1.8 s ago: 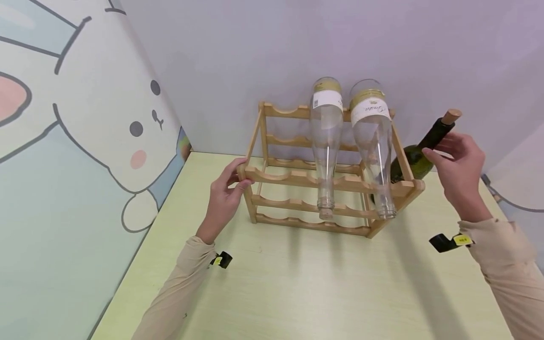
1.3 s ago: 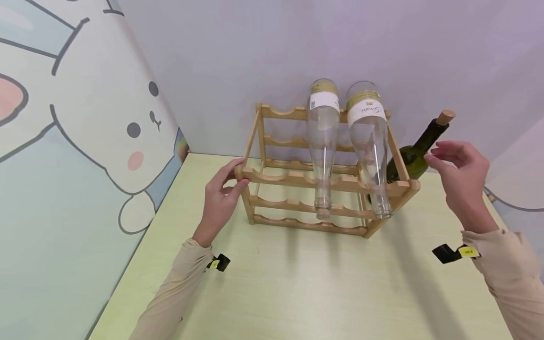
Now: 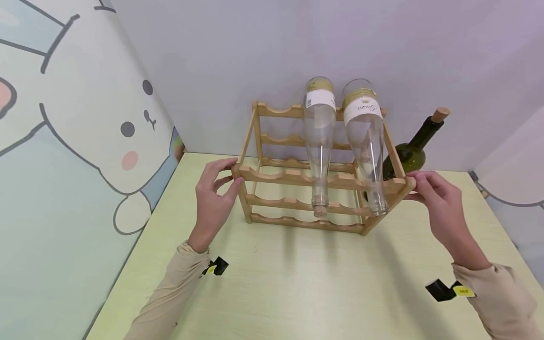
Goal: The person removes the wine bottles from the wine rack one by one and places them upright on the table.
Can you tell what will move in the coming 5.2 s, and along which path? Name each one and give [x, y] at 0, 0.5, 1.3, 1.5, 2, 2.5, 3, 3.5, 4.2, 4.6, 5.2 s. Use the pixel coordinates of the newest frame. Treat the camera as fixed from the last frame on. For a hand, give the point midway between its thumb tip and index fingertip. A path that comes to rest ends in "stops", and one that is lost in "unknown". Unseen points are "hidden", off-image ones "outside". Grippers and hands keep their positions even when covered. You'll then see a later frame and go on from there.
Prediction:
left hand: [237, 170] [240, 168] [260, 169] [264, 170] [276, 171] [287, 173] [298, 174] [308, 176] [319, 179] [324, 186] [324, 182]
right hand: [416, 179] [409, 192] [399, 195] stops

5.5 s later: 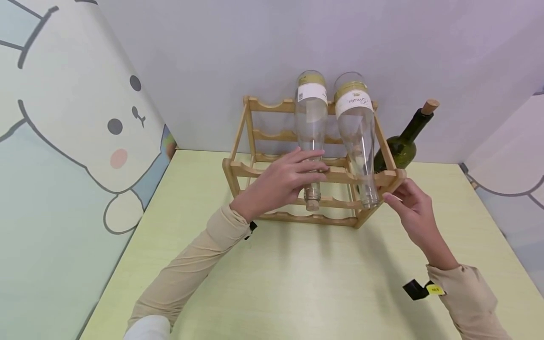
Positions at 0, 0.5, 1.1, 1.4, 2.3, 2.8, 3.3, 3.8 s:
clear glass wine bottle with cork: [311, 132] [312, 131] [312, 129] [314, 128] [314, 121] [313, 118] [314, 123] hidden
left hand: [315, 177] [315, 176] [322, 171] [323, 167] [320, 150] [312, 139] [327, 121] unknown

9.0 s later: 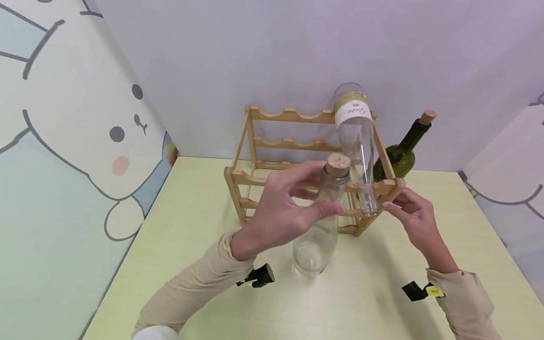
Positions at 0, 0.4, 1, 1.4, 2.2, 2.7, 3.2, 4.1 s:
clear glass wine bottle with cork: [321, 228] [319, 231] [317, 236] [315, 240] stops
left hand: [344, 192] [344, 198] [340, 206] [339, 209] [331, 218] [301, 204] [264, 189] [232, 176]
right hand: [389, 196] [389, 196] [389, 196] [389, 196] [389, 197] [394, 202] [408, 221] [384, 251]

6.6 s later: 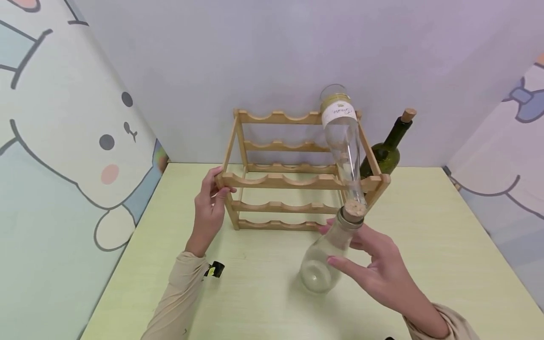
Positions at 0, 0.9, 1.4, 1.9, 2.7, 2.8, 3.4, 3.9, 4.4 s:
clear glass wine bottle with cork: [328, 255] [377, 252] [393, 244] [406, 225] [416, 198] [418, 194] [426, 180] [419, 173] [415, 167]
right hand: [330, 245] [388, 243] [410, 237] [425, 211] [439, 174] [441, 169] [447, 154] [441, 146] [438, 140]

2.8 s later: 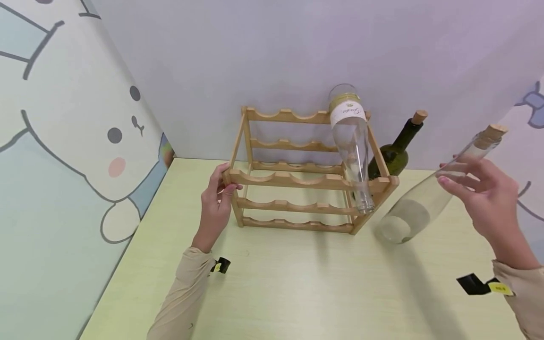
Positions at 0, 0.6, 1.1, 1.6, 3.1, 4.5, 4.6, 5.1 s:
clear glass wine bottle with cork: [428, 197] [437, 184] [430, 176] [426, 169] [431, 160] stops
left hand: [231, 175] [230, 176] [230, 176] [231, 176] [231, 176] [232, 174] [236, 174] [265, 175]
right hand: [451, 173] [458, 157] [451, 149] [448, 143] [453, 157] [395, 194] [391, 193] [380, 194]

